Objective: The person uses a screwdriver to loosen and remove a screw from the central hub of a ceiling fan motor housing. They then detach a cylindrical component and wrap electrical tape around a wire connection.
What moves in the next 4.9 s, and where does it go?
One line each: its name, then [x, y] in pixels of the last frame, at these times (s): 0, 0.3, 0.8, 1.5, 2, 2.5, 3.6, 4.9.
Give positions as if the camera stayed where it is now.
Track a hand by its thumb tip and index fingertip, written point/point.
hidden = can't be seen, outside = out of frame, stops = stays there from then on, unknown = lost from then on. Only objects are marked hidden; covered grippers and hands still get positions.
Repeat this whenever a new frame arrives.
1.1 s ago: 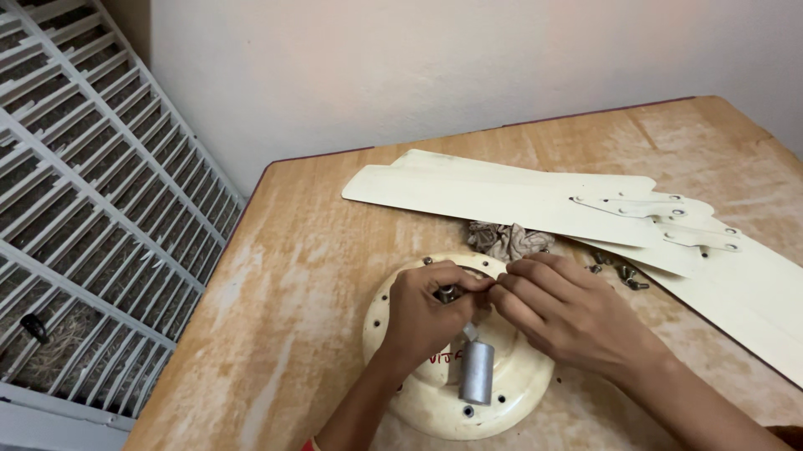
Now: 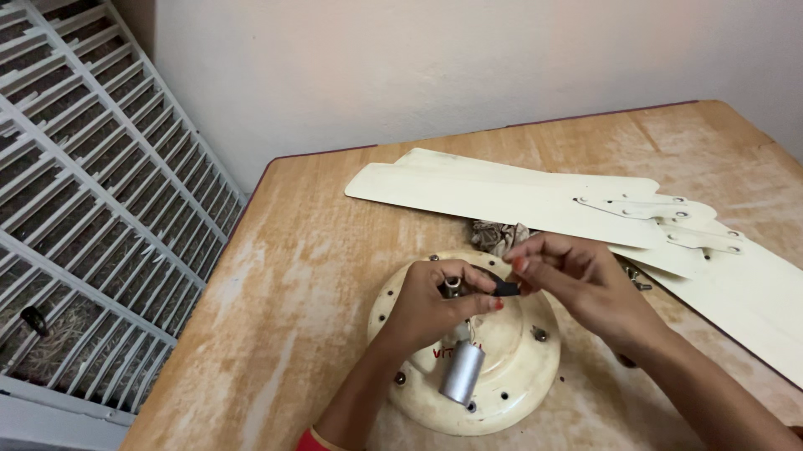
silver cylindrical capacitor: [462, 372] [458, 371] [446, 374] [431, 372] [442, 365] [479, 361] stops
black taped wire connection: [504, 288] [503, 290] [503, 300] [498, 309] [493, 284] [498, 271] [493, 271] [505, 273]
left hand: [496, 306]/[493, 290] [494, 304]/[490, 294] [496, 312]/[488, 304] [490, 319]/[482, 309] [484, 297]/[475, 290] [489, 280]/[482, 277] [491, 282]/[494, 269] [498, 282]/[500, 272]
right hand: [522, 270]/[507, 265] [533, 295]/[498, 283] [529, 303]/[498, 290] [523, 300]/[499, 296] [506, 290]/[500, 281] [506, 281]/[496, 273] [531, 285]/[502, 255] [536, 264]/[529, 256]

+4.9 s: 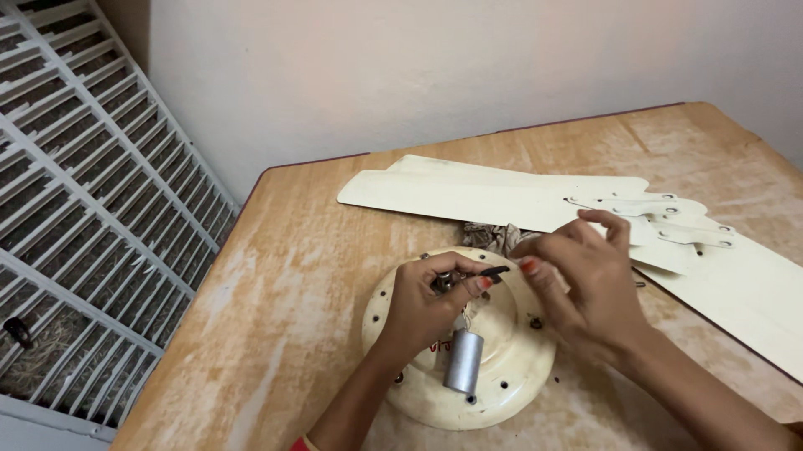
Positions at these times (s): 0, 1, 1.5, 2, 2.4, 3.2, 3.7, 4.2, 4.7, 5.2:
right hand: [524, 261]/[518, 253] [521, 259]/[516, 271] [517, 272]/[516, 267] [506, 268]/[501, 299] [525, 265]/[512, 254] [514, 274]/[503, 266] [510, 280]/[513, 274] [522, 267]/[517, 253] [518, 289]/[490, 264] [517, 284]/[512, 283]

